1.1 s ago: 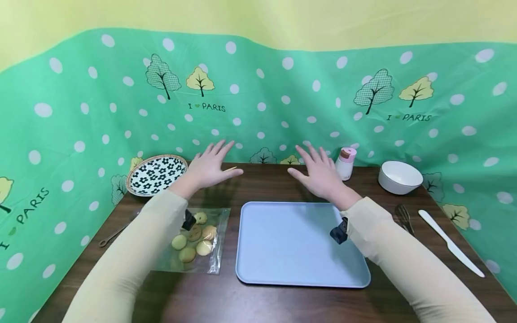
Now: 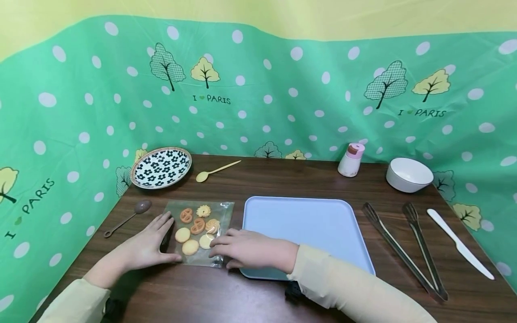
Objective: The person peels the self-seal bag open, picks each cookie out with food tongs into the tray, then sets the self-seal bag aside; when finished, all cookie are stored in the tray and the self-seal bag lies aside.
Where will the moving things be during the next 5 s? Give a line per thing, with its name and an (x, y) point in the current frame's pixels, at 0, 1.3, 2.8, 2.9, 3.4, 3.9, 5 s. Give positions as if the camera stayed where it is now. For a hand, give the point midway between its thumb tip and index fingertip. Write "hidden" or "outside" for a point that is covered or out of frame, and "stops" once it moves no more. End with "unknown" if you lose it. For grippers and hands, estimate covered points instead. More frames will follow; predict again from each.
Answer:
right hand: (226, 262) (218, 259) (233, 228) (235, 228) (243, 227) (243, 237) (245, 241)

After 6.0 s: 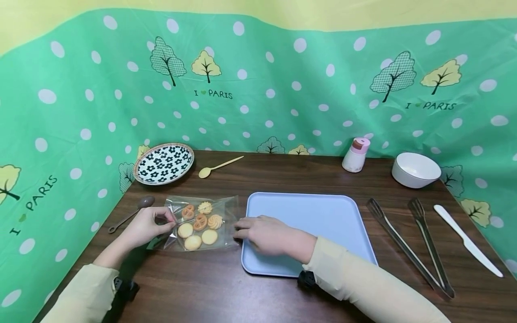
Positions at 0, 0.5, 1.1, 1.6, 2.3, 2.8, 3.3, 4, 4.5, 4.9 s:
dark food tongs: (416, 249) (416, 249) (416, 249) (414, 245) (344, 220) (283, 222) (258, 219) (249, 221) (250, 220) (255, 218)
right hand: (249, 238) (312, 237) (444, 242) (432, 250) (364, 227) (298, 226) (273, 221) (262, 223) (262, 222) (268, 220)

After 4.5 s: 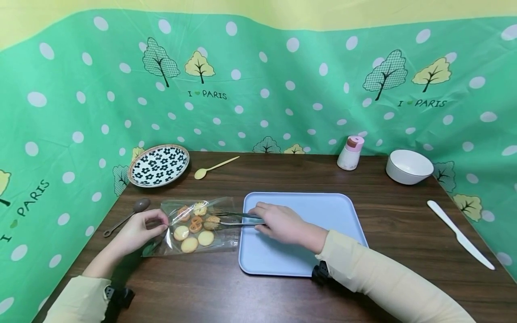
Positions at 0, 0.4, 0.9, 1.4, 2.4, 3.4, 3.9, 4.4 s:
dark food tongs: (247, 220) (252, 218) (280, 214) (302, 213) (266, 219) (242, 230) (253, 224) (291, 214)
golden swirl cookie: (212, 223) (215, 220) (241, 211) (265, 208) stops
round pale cookie: (206, 238) (206, 238) (206, 238) (206, 238) (206, 238) (206, 237) (216, 229) (253, 209)
right hand: (259, 221) (265, 219) (294, 216) (316, 216) (277, 222) (257, 232) (270, 224) (310, 217)

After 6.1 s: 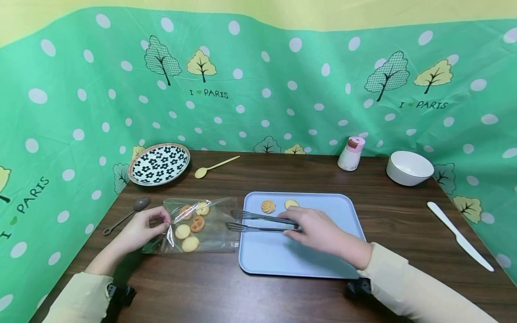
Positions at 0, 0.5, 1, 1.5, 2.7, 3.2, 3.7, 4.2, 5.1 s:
dark food tongs: (272, 224) (241, 220) (231, 221) (230, 220) (249, 222) (251, 221) (266, 216) (318, 216) (349, 215)
brown pretzel-shaped cookie: (197, 224) (197, 224) (196, 222) (197, 221) (215, 222) (215, 222) (229, 214) (279, 207) (312, 206)
right hand: (288, 226) (258, 221) (248, 221) (244, 220) (263, 223) (265, 222) (283, 217) (339, 220) (370, 221)

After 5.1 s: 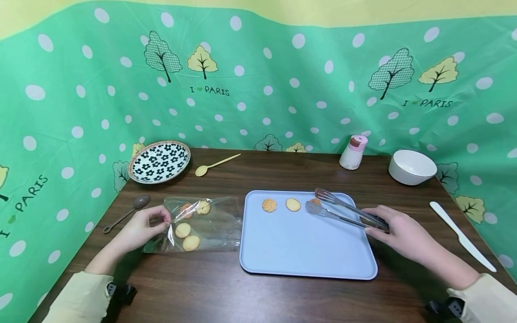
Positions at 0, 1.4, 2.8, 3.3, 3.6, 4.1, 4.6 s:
dark food tongs: (351, 214) (237, 221) (225, 220) (227, 220) (238, 217) (280, 218) (305, 228)
round pale cookie: (183, 230) (183, 230) (190, 224) (193, 223) (203, 221) (242, 215) (266, 223)
right hand: (372, 221) (252, 222) (239, 222) (242, 221) (254, 219) (299, 222) (323, 232)

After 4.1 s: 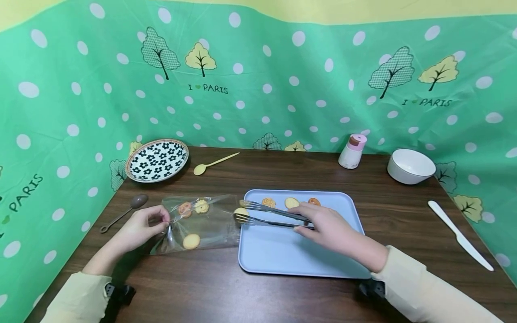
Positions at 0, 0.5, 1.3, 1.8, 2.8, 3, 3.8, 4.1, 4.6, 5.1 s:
dark food tongs: (279, 218) (304, 228) (278, 222) (243, 225) (232, 223) (227, 227) (235, 220) (254, 215) (295, 216) (323, 224)
round pale cookie: (242, 214) (266, 223) stops
round pale cookie: (191, 241) (191, 241) (191, 241) (191, 241) (191, 235) (191, 235) (198, 226) (216, 218) (256, 213) (284, 220)
right hand: (298, 222) (322, 232) (296, 226) (260, 225) (247, 224) (244, 225) (252, 219) (271, 216) (316, 219) (345, 230)

